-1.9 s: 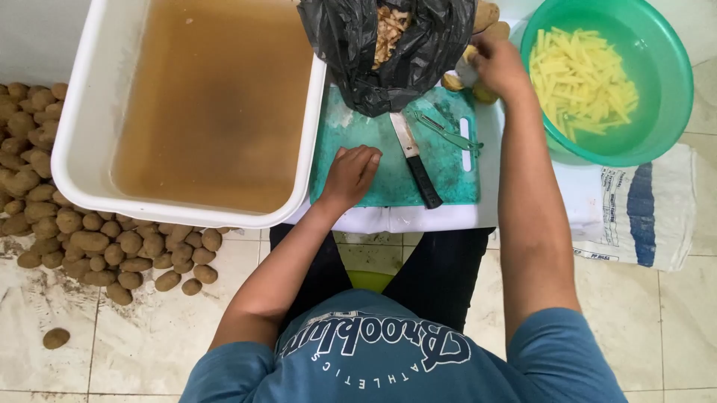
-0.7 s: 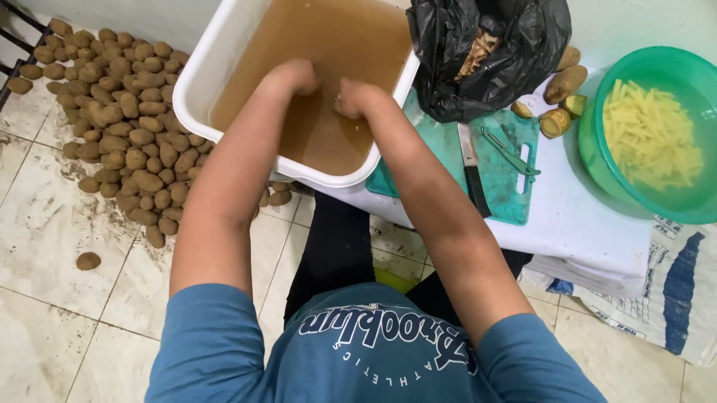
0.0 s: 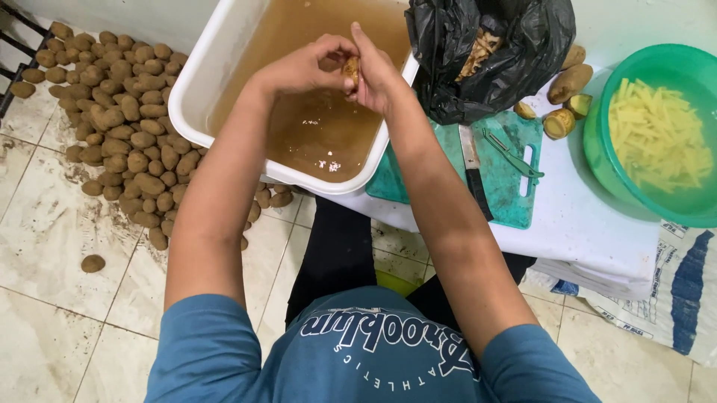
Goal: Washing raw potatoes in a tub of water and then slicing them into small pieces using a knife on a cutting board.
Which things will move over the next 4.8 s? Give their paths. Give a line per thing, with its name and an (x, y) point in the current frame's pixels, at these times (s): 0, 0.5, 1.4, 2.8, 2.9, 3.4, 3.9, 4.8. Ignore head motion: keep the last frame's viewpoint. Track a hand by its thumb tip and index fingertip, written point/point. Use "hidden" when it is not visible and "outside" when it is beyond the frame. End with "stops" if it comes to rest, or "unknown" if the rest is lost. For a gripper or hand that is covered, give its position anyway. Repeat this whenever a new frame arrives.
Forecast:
small yellow-brown potato piece: (351, 68) (343, 58) (347, 67) (354, 70) (354, 70) (353, 70) (342, 91) (343, 67)
left hand: (346, 85)/(356, 57) (350, 70)/(353, 60) (351, 75)/(358, 65) (350, 71)/(352, 68) (349, 72)/(352, 67) (343, 69)/(353, 67) (308, 58)/(303, 55) (327, 47)/(337, 40)
right hand: (358, 26)/(338, 56) (361, 22)/(347, 56) (362, 20)/(340, 60) (367, 18)/(344, 58) (364, 20)/(341, 57) (359, 20)/(337, 63) (336, 49)/(344, 67) (340, 53)/(327, 54)

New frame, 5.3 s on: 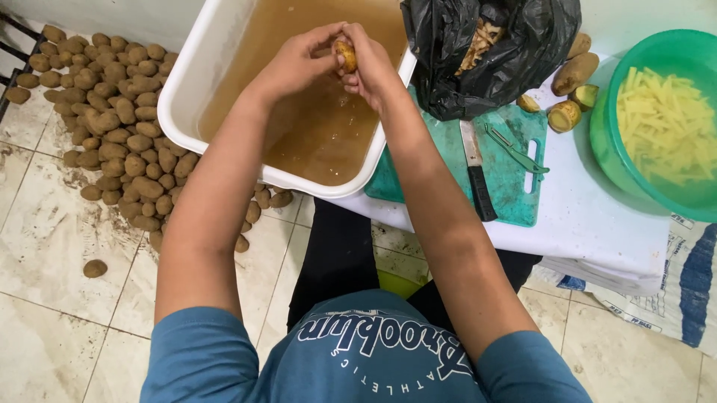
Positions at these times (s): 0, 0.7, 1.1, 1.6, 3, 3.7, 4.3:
small yellow-brown potato piece: (345, 55) (349, 60) (350, 57) (348, 61) (348, 61) (330, 100) (343, 55)
left hand: (336, 62)/(344, 26) (340, 67)/(349, 31) (336, 52)/(345, 33) (337, 55)/(346, 37) (334, 53)/(342, 36) (311, 51)/(327, 65) (340, 66)/(343, 47)
right hand: (349, 24)/(342, 53) (357, 20)/(347, 56) (356, 17)/(339, 54) (354, 18)/(340, 57) (355, 16)/(340, 60) (330, 83)/(326, 99) (348, 25)/(335, 49)

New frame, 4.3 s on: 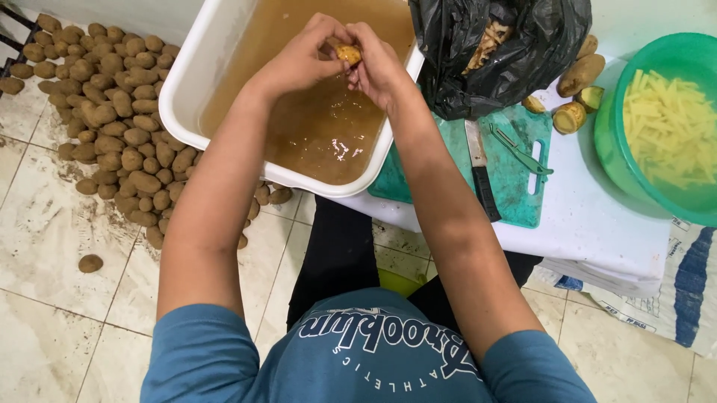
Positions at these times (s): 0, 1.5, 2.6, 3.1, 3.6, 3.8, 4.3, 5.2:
small yellow-brown potato piece: (347, 54) (344, 60) hidden (324, 78) (332, 45) (328, 54) (324, 56) (332, 56)
left hand: (343, 65)/(347, 46) (345, 69)/(345, 48) (299, 87)/(291, 89) (308, 26)/(312, 32) (320, 30)/(321, 51) (321, 36)/(317, 51) (316, 36)/(318, 55) (328, 41)/(321, 49)
right hand: (353, 24)/(340, 48) (357, 18)/(329, 49) (333, 99)/(334, 101) (319, 89)/(315, 77) (324, 51)/(316, 39) (335, 38)/(320, 37) (333, 43)/(318, 41) (342, 42)/(330, 40)

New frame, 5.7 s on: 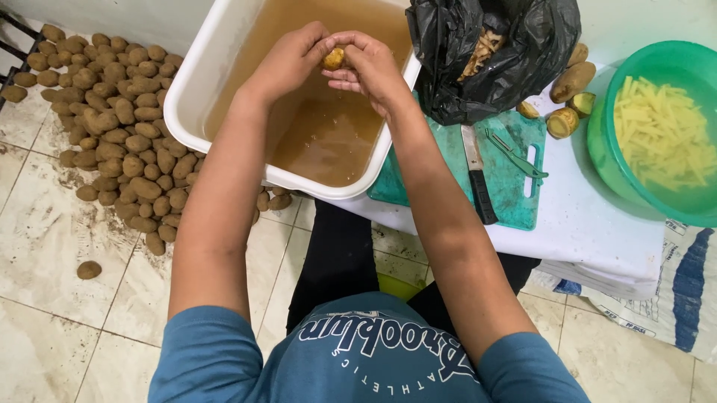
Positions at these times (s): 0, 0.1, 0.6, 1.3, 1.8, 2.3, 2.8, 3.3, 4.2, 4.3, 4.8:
small yellow-brown potato piece: (334, 58) (333, 58) (333, 57) (322, 99) (330, 50) (336, 41) (339, 46) (336, 54) (338, 56) (338, 56) (328, 52)
left hand: (327, 44)/(323, 51) (328, 44)/(323, 50) (328, 43)/(324, 48) (322, 84)/(318, 87) (322, 38)/(318, 51) (328, 47)/(325, 41) (323, 46)/(325, 44) (325, 53)/(323, 51) (329, 58)/(320, 55) (326, 56)/(320, 54) (333, 59)/(318, 54)
right hand: (342, 50)/(331, 42) (347, 43)/(331, 42) (343, 51)/(331, 42) (339, 68)/(334, 52) (328, 60)/(330, 41) (336, 54)/(338, 34) (336, 60)/(338, 37) (336, 67)/(338, 49) stops

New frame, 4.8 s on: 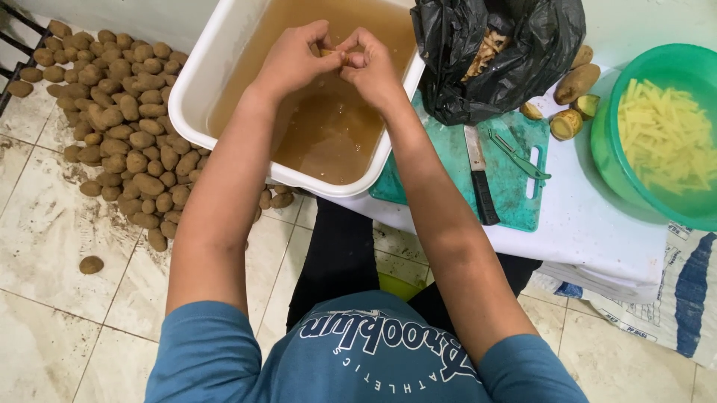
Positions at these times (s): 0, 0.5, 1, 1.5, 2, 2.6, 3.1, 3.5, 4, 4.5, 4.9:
small yellow-brown potato piece: (333, 54) (341, 58) (345, 55) (342, 53) (339, 51) (334, 82) (327, 89) (344, 56) (348, 59) (419, 42) (433, 160)
left hand: (337, 60)/(322, 55) (330, 57)/(325, 56) (336, 57)/(329, 51) (331, 55)/(330, 53) (326, 49)/(328, 49) (311, 52)/(305, 61) (327, 45)/(331, 46) (336, 51)/(331, 53) (342, 59)/(325, 58) (328, 25)/(329, 22) (441, 86)/(441, 80)
right hand: (342, 71)/(343, 54) (339, 71)/(344, 53) (341, 67)/(346, 51) (339, 67)/(346, 51) (338, 67)/(347, 49) (344, 92)/(342, 76) (335, 100)/(328, 76) (338, 68)/(346, 51) (343, 73)/(348, 54) (412, 60)/(425, 38) (432, 171)/(433, 156)

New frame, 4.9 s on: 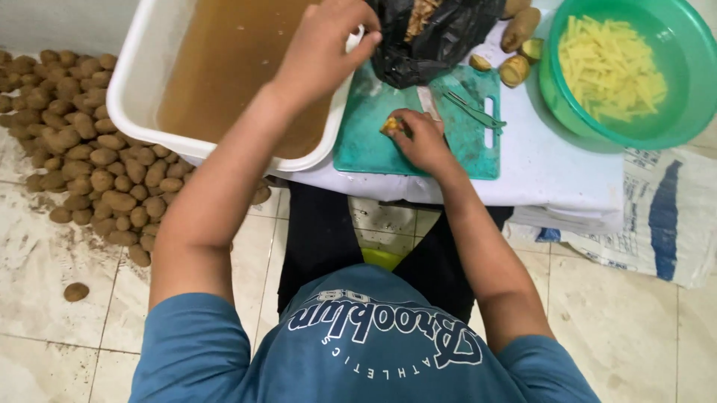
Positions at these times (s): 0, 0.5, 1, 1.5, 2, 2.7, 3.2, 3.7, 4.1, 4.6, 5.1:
small yellow-brown potato piece: (391, 124) (405, 117) (390, 125) (387, 110) (399, 111) (381, 112) (377, 117) (379, 118) (378, 119) (377, 120) (383, 123)
green vegetable peeler: (475, 111) (463, 105) (465, 110) (447, 116) (428, 103) (407, 112) (393, 118) (392, 117) (391, 120) (389, 120) (396, 119)
left hand: (373, 41)/(371, 34) (421, 121)/(419, 117) (394, 136)/(396, 117) (386, 91)/(402, 90) (399, 126)/(410, 101) (377, 99)/(389, 102) (374, 103)/(372, 107) (373, 102)/(381, 105) (375, 105)/(385, 108) (374, 103)/(384, 110) (382, 110)/(389, 115)
right hand: (392, 135)/(391, 120) (470, 121)/(459, 110) (462, 118)/(467, 108) (446, 123)/(456, 119) (409, 114)/(413, 111) (411, 114)/(416, 117) (400, 120)/(398, 132) (399, 123)/(397, 129) (396, 124)/(396, 130) (394, 127)/(389, 107) (400, 127)/(398, 109)

